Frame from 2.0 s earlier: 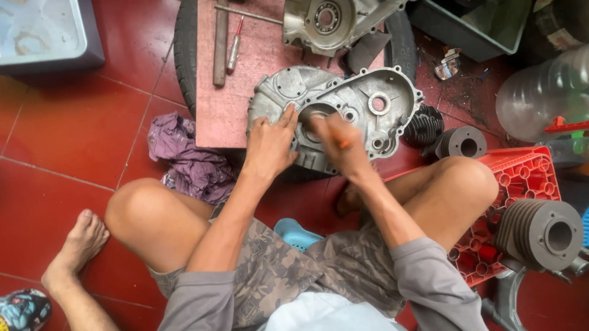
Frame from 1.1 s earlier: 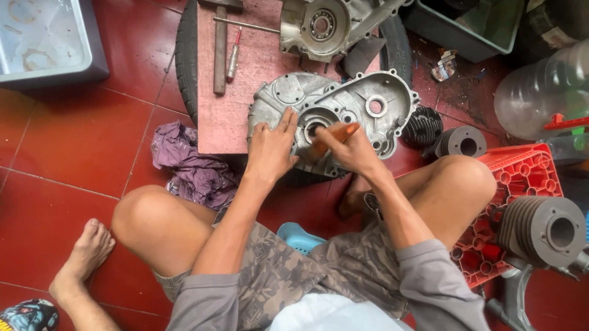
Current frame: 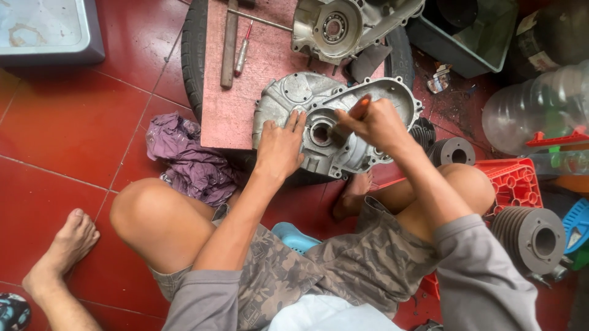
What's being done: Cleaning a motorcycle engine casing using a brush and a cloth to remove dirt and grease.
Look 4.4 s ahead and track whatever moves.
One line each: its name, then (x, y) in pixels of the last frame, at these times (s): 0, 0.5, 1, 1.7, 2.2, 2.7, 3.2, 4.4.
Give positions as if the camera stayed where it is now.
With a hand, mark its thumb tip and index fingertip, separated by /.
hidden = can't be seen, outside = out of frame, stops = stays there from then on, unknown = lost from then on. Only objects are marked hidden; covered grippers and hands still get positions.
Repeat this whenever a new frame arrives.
orange-handled paintbrush: (351, 120) (332, 126) (336, 122) (334, 138) (328, 138) (295, 131) (257, 152) (260, 138)
left hand: (299, 155)/(302, 113) (300, 155)/(302, 113) (299, 156)/(301, 114) (300, 157)/(302, 115) (290, 152)/(290, 114) (248, 94)/(246, 98) (200, 89)/(179, 60) (212, 93)/(196, 65)
right hand: (335, 113)/(351, 126) (325, 131)/(340, 132) (335, 125)/(347, 129) (321, 136)/(334, 154) (323, 135)/(333, 152) (287, 123)/(294, 129) (260, 146)/(264, 151) (272, 151)/(254, 149)

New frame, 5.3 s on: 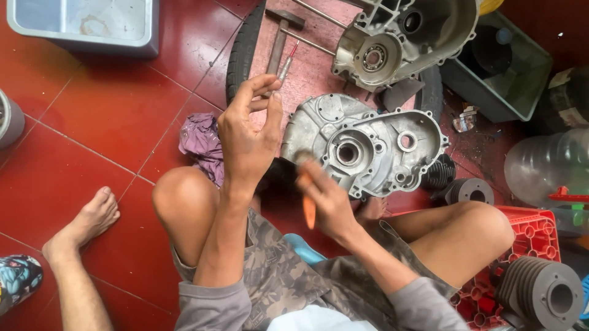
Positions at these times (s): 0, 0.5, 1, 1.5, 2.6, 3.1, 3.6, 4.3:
orange-handled paintbrush: (307, 188) (289, 193) (300, 130) (298, 126) (380, 92) (390, 93) (382, 94) (366, 108)
left hand: (274, 95)/(275, 78) (278, 95)/(279, 76) (286, 104)/(290, 88) (285, 102)/(287, 88) (288, 104)/(292, 90) (290, 104)/(296, 91) (291, 102)/(296, 90) (297, 105)/(302, 93)
right hand: (300, 194)/(294, 185) (291, 185)/(287, 179) (304, 136)/(289, 122) (303, 127)/(294, 120) (364, 93)/(369, 95) (376, 91)/(379, 92) (373, 94)/(376, 96) (363, 111)/(358, 106)

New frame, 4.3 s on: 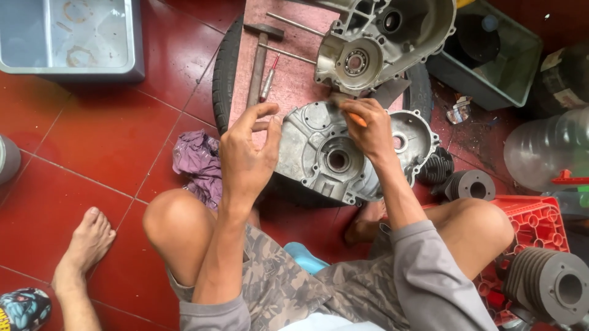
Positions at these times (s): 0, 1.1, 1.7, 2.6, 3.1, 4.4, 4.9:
orange-handled paintbrush: (350, 112) (324, 115) (324, 117) (313, 111) (273, 147) (288, 163) (289, 171)
left hand: (275, 121)/(278, 109) (330, 204)/(321, 172) (332, 208)/(327, 176) (331, 207)/(330, 182) (327, 202)/(330, 193) (323, 208)/(326, 200) (320, 204)/(328, 186)
right hand: (347, 115)/(341, 111) (320, 119)/(316, 115) (318, 118)/(313, 120) (303, 112)/(302, 106) (279, 150)/(269, 144) (287, 172)/(284, 172) (291, 172)/(287, 169)

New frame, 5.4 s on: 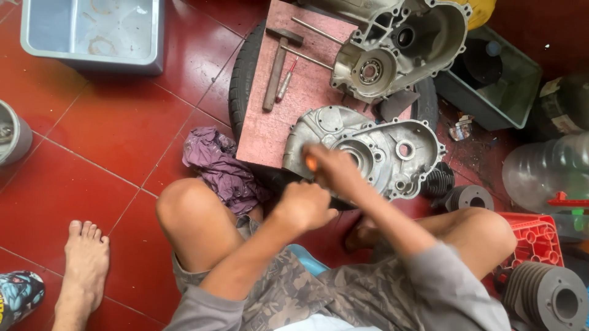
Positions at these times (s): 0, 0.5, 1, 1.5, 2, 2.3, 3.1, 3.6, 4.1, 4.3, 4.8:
orange-handled paintbrush: (311, 160) (311, 215) (339, 222) (352, 212) (407, 148) (405, 161) (407, 174) (410, 159) (427, 142) (409, 142) (401, 143)
left hand: (332, 213)/(315, 199) (295, 146)/(293, 142) (304, 148)/(299, 134) (322, 164)/(319, 147) (341, 187)/(339, 176) (352, 211)/(342, 199) (355, 208)/(343, 190) stops
right hand: (312, 164)/(303, 154) (308, 212)/(299, 210) (330, 211)/(329, 208) (342, 203)/(341, 203) (398, 148)/(401, 149) (386, 161)/(389, 162) (393, 169)/(398, 169) (395, 157)/(397, 157) (409, 132)/(412, 132) (398, 132)/(401, 132) (387, 131)/(392, 132)

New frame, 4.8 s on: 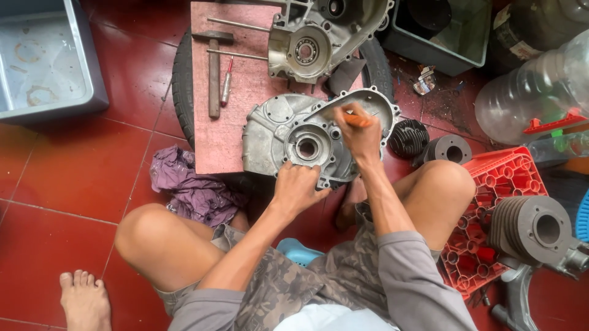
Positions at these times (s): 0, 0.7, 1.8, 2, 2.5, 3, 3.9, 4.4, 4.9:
orange-handled paintbrush: (350, 118) (363, 116) (356, 112) (358, 118) (364, 120) (370, 112) (370, 137) (372, 146) (368, 108)
right hand: (334, 109)/(339, 110) (352, 107)/(352, 104) (344, 105)/(342, 107) (347, 109)/(345, 109) (353, 115)/(352, 115) (356, 113)/(356, 104) (356, 133)/(358, 131) (351, 149)/(349, 157) (359, 98)/(357, 99)

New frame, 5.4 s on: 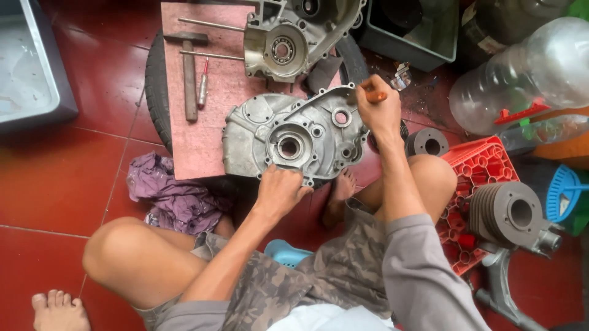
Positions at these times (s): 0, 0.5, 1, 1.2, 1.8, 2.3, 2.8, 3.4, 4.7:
orange-handled paintbrush: (370, 97) (353, 99) (346, 115) (351, 117) (350, 126) (326, 138) (345, 135) (337, 156) (352, 115)
right hand: (361, 94)/(363, 93) (352, 102)/(355, 101) (346, 120)/(350, 118) (341, 128)/(342, 126) (338, 133)/(343, 138) (319, 149)/(319, 151) (329, 137)/(332, 144) (324, 152)/(323, 152) (338, 116)/(339, 116)

